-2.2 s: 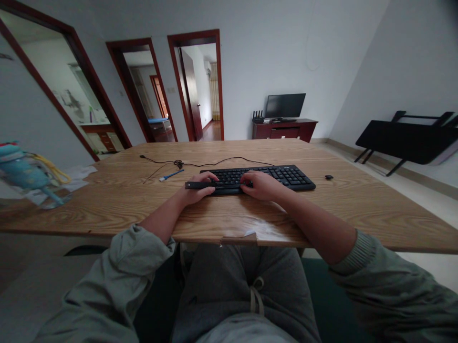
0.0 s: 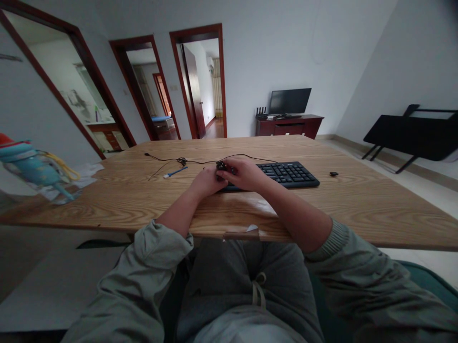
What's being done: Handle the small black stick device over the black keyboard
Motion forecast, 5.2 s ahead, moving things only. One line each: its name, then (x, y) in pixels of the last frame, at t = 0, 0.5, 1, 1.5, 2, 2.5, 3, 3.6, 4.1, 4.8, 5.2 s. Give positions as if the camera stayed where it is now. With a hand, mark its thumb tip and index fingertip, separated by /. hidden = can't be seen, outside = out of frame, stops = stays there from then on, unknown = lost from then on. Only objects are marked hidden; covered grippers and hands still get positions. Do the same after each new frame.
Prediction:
small black stick device: (225, 167) (233, 162) (240, 174) (232, 177) (240, 183) (231, 209) (240, 199) (237, 197) (234, 201) (231, 204) (229, 186)
left hand: (227, 180)/(227, 174) (225, 183)/(227, 182) (225, 185)/(227, 186) (188, 169)/(189, 167) (191, 171)/(192, 170) (192, 173)/(193, 171) (193, 173)/(194, 172) (193, 175)/(195, 174) stops
right hand: (220, 174)/(223, 173) (228, 168)/(230, 170) (233, 177)/(232, 172) (227, 182)/(222, 174) (234, 188)/(230, 183) (230, 214)/(226, 202) (231, 192)/(227, 186) (230, 187)/(233, 187) (233, 189)/(234, 190) (235, 190)/(234, 192) (223, 186)/(225, 186)

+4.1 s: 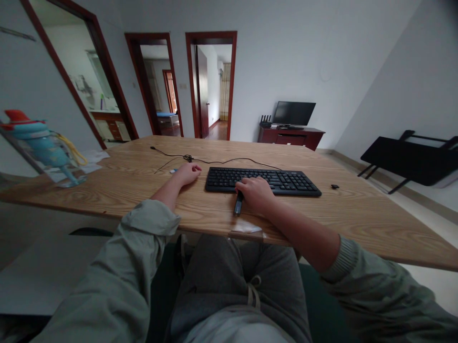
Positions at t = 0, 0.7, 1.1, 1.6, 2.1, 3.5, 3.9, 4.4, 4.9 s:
small black stick device: (238, 202) (236, 204) (235, 187) (232, 163) (264, 152) (229, 160) (231, 159) (241, 160) (250, 164)
left hand: (199, 174)/(201, 173) (200, 174)/(202, 173) (200, 173)/(202, 173) (226, 182)/(225, 182) (229, 185)/(230, 183) (231, 181)/(233, 181) (230, 184)/(233, 183) (233, 185)/(235, 182) (234, 184)/(235, 181)
right hand: (239, 190)/(239, 191) (241, 191)/(239, 193) (230, 187)/(230, 187) (227, 178)/(232, 178) (250, 160)/(253, 172) (221, 165)/(230, 163) (220, 166)/(231, 165) (232, 164)/(236, 168) (239, 172)/(240, 175)

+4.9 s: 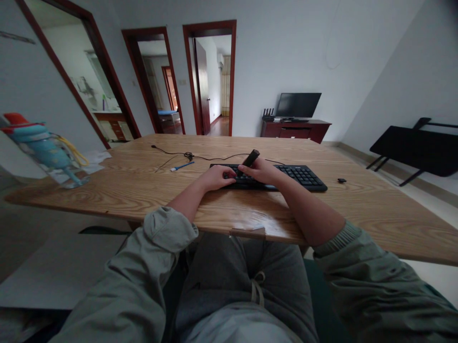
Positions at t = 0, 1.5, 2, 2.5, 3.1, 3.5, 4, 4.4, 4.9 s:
small black stick device: (250, 159) (238, 161) (243, 162) (243, 160) (270, 143) (281, 150) (271, 157) (255, 170) (266, 157)
left hand: (235, 181)/(236, 178) (230, 184)/(232, 183) (231, 184)/(234, 180) (232, 184)/(235, 181) (233, 182)/(234, 180) (239, 182)/(239, 178) (245, 181)/(241, 179) (244, 180)/(240, 178) (253, 184)/(243, 179)
right hand: (240, 168)/(241, 171) (235, 168)/(236, 172) (238, 168)/(239, 170) (236, 165)/(238, 170) (260, 150)/(263, 156) (275, 156)/(277, 160) (267, 163)/(268, 166) (257, 180)/(260, 175) (264, 164)/(264, 167)

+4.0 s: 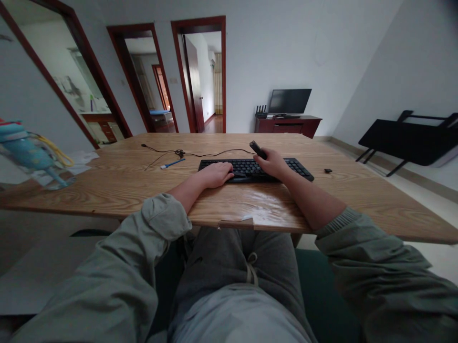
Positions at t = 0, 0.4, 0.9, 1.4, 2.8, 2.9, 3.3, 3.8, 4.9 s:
small black stick device: (259, 151) (244, 164) (254, 151) (258, 149) hidden hidden hidden hidden hidden
left hand: (234, 176)/(232, 174) (234, 175)/(230, 173) (242, 178)/(234, 174) (239, 170)/(234, 170) (225, 170)/(220, 174) (225, 170)/(221, 174) (225, 173)/(219, 177) (225, 174)/(218, 179) (226, 175)/(216, 180)
right hand: (255, 157)/(257, 160) (246, 174)/(250, 169) (252, 158)/(253, 161) (254, 156)/(254, 158) (246, 168)/(253, 159) (246, 168)/(252, 160) (248, 173)/(241, 172) (247, 176)/(240, 177) (247, 176)/(241, 177)

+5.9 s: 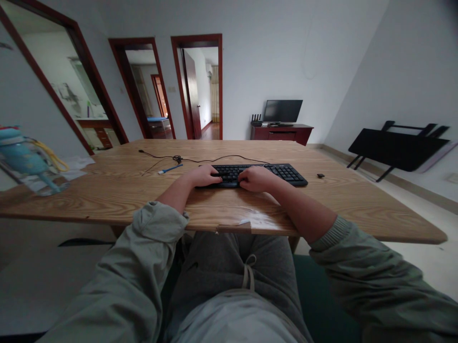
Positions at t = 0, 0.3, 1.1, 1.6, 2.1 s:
small black stick device: hidden hidden (292, 148) (326, 162) (322, 180)
left hand: (222, 182)/(216, 186) (223, 182)/(216, 187) (227, 163)/(227, 159) (222, 163)/(221, 163) (223, 164)/(221, 167)
right hand: (242, 183)/(240, 183) (243, 184)/(240, 184) (302, 150)/(299, 149) (336, 160)/(331, 159) (327, 177)/(327, 179)

